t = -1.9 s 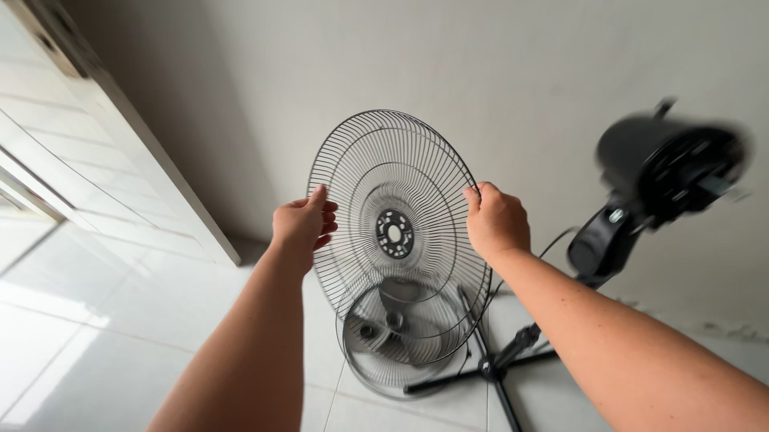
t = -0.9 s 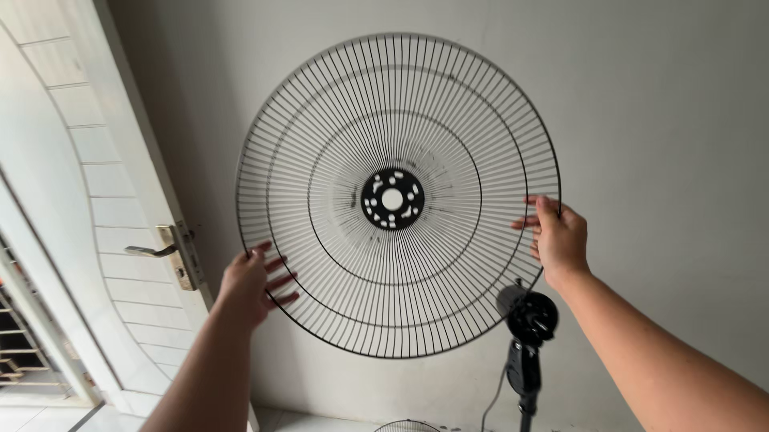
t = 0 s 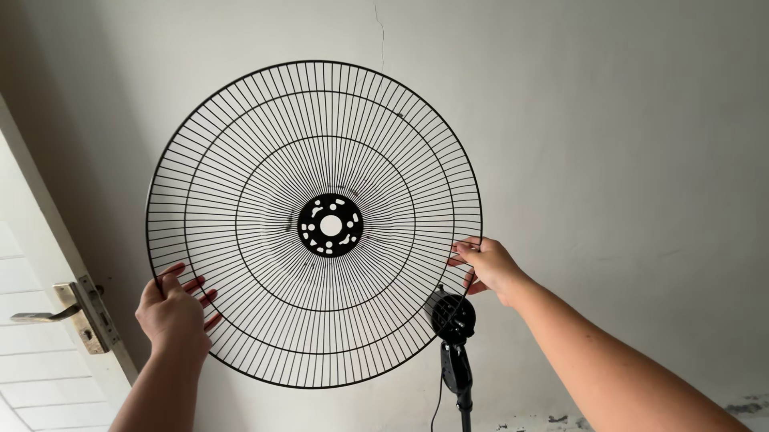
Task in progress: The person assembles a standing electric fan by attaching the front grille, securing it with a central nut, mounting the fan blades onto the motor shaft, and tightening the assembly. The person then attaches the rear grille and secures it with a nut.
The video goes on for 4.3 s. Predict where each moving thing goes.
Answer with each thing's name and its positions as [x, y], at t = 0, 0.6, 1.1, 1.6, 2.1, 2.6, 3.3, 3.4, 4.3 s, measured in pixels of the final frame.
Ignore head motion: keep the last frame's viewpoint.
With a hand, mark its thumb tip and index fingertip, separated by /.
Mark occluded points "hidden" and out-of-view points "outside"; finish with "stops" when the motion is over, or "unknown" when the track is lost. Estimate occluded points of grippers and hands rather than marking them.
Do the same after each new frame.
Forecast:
black wire rear fan grille: [328, 224] [380, 246] [399, 266] [402, 266] [407, 273] [412, 294] [419, 313] [418, 313] [382, 366]
left hand: [169, 276]/[186, 269] [258, 286]/[264, 280] [283, 303]/[285, 298] [284, 306]/[286, 301] [299, 343]/[293, 316] [302, 344]/[306, 336] [300, 343]/[307, 341] [299, 344]/[305, 343] [287, 298]/[299, 287]
right hand: [459, 244]/[453, 251] [492, 232]/[491, 243] [505, 249]/[504, 261] [507, 251]/[504, 262] [515, 258]/[510, 264] [517, 268]/[511, 273] [510, 257]/[505, 262] [507, 257]/[503, 263] [487, 309]/[482, 315]

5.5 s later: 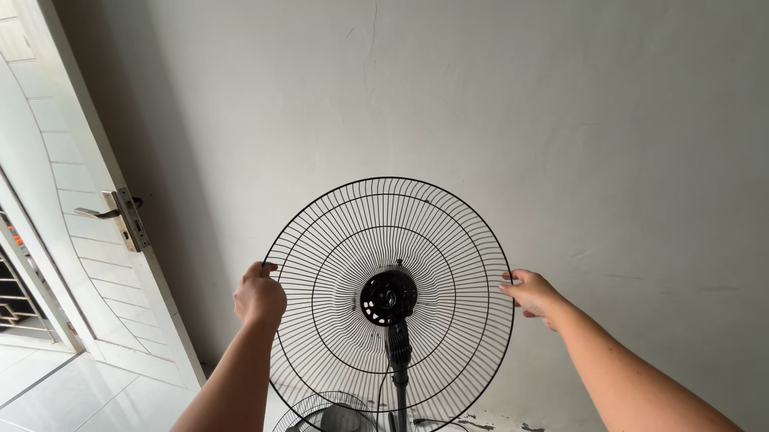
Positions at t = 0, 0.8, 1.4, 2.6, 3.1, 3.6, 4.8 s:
black wire rear fan grille: [387, 299] [387, 289] [402, 277] [396, 296] [400, 299] [401, 307] [399, 294]
left hand: [262, 272]/[275, 271] [275, 300]/[282, 291] [316, 306]/[307, 295] [305, 280]/[314, 285] [309, 287]/[319, 291] [315, 281]/[322, 284] [374, 239]/[389, 212]
right hand: [500, 287]/[502, 278] [503, 310]/[505, 300] [514, 234]/[507, 240] [490, 264]/[495, 271] [487, 265]/[491, 270] [497, 282]/[498, 287] [479, 261]/[485, 262]

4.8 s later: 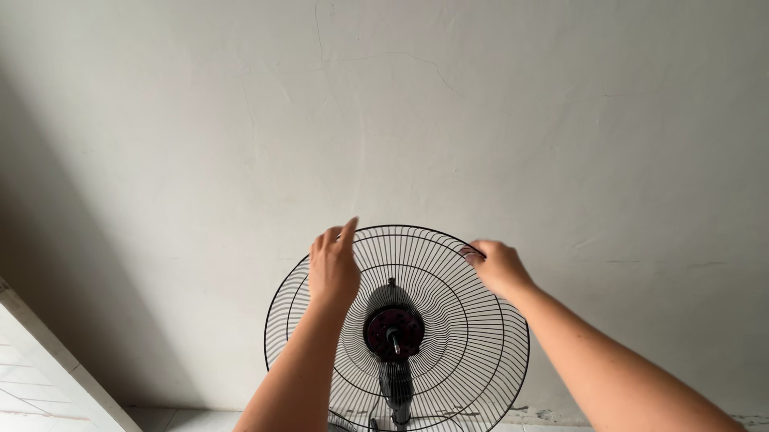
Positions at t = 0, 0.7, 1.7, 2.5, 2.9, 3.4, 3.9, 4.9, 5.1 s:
black wire rear fan grille: [394, 332] [395, 335] [387, 335] [392, 348] [330, 414] stops
left hand: [341, 254]/[353, 217] [304, 277]/[310, 278] [302, 268]/[309, 269] [290, 308]/[279, 276] [295, 293]/[275, 270] [174, 345]/[185, 328] outside outside outside
right hand: [466, 255]/[471, 253] [469, 254]/[465, 256] [472, 264]/[467, 265] [472, 272]/[472, 269] [442, 281]/[452, 232] [373, 267]/[364, 256] [318, 336]/[313, 336] outside outside

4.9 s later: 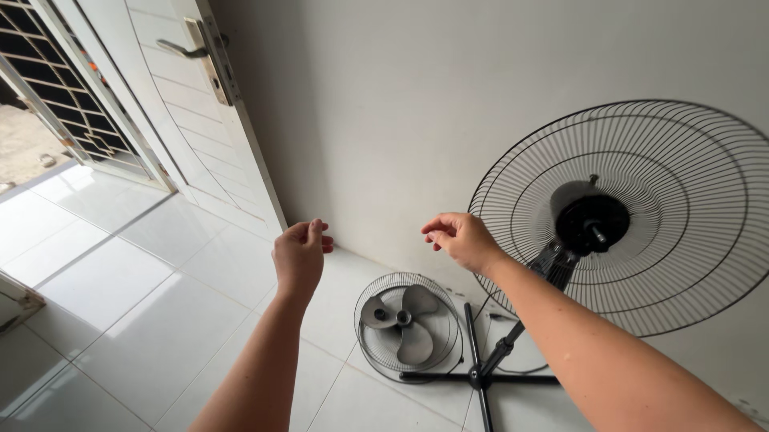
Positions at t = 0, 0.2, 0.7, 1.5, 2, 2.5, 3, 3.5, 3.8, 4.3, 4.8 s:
black plastic ring nut: [380, 314] [380, 314] [380, 314] [380, 314] [380, 314] [382, 290] [386, 258] [371, 179] [361, 157] [351, 161] [420, 207]
left hand: [319, 222]/[328, 233] [312, 221]/[322, 230] [310, 202]/[319, 210] [367, 207]/[370, 210] [374, 254]/[375, 255] [371, 272]/[371, 271] [365, 252]/[367, 250] [350, 189]/[355, 189] [342, 167]/[348, 164] [363, 151]/[379, 141] [439, 188]/[458, 183]
right hand: [433, 235]/[424, 233] [412, 249]/[406, 247] [400, 233]/[394, 230] [421, 244]/[418, 241] [397, 280]/[396, 274] [383, 294]/[383, 289] [382, 262]/[386, 260] [373, 189]/[378, 187] [372, 170]/[380, 148] [373, 171]/[378, 135] [444, 196]/[457, 171]

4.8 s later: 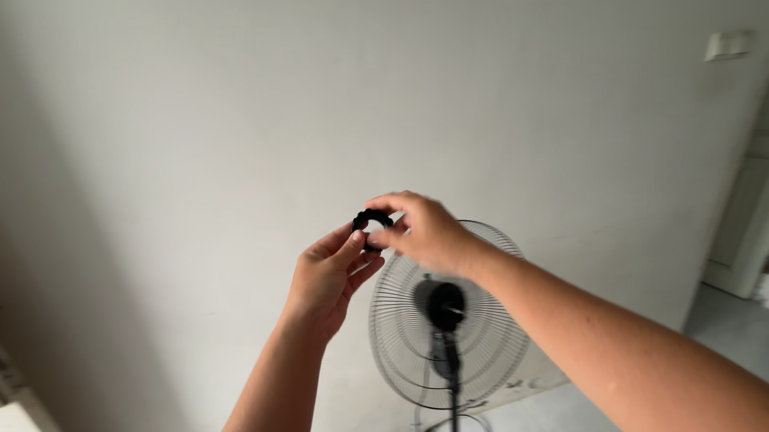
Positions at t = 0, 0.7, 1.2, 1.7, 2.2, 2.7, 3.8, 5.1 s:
black plastic ring nut: [373, 229] [567, 218] [535, 202] [511, 222] [509, 236] [516, 249] [506, 239] [461, 327]
left hand: [358, 234]/[371, 225] [545, 209]/[557, 221] [499, 184]/[527, 208] [471, 206]/[497, 224] [481, 231]/[483, 238] [481, 251]/[490, 256] [489, 238]/[478, 237] [445, 333]/[446, 325]
right hand: [371, 236]/[366, 209] [552, 204]/[540, 224] [532, 196]/[527, 218] [513, 222]/[506, 234] [510, 237]/[509, 245] [530, 260]/[521, 259] [501, 244]/[491, 237] [484, 232]/[470, 214]

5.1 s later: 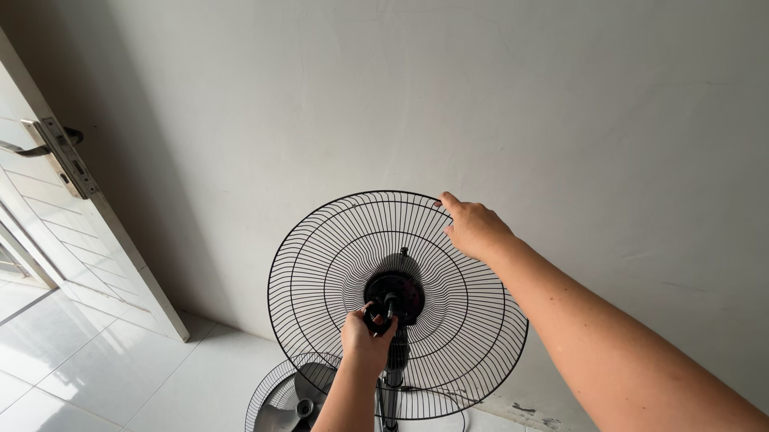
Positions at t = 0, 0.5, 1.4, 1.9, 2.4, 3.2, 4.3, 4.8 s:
black plastic ring nut: [377, 318] [383, 312] [392, 316] [391, 304] [394, 299] [394, 298] [397, 293] [397, 292]
left hand: [361, 315]/[374, 307] [387, 311]/[381, 305] [408, 319]/[377, 307] [408, 315]/[383, 299] [415, 321]/[414, 301] [393, 316]/[392, 279] [415, 309]/[418, 294] [392, 290]/[385, 300]
right hand: [447, 228]/[446, 199] [452, 229]/[446, 202] [453, 228]/[449, 205] [455, 234]/[448, 209] [458, 235]/[449, 209] [458, 240]/[453, 210] stops

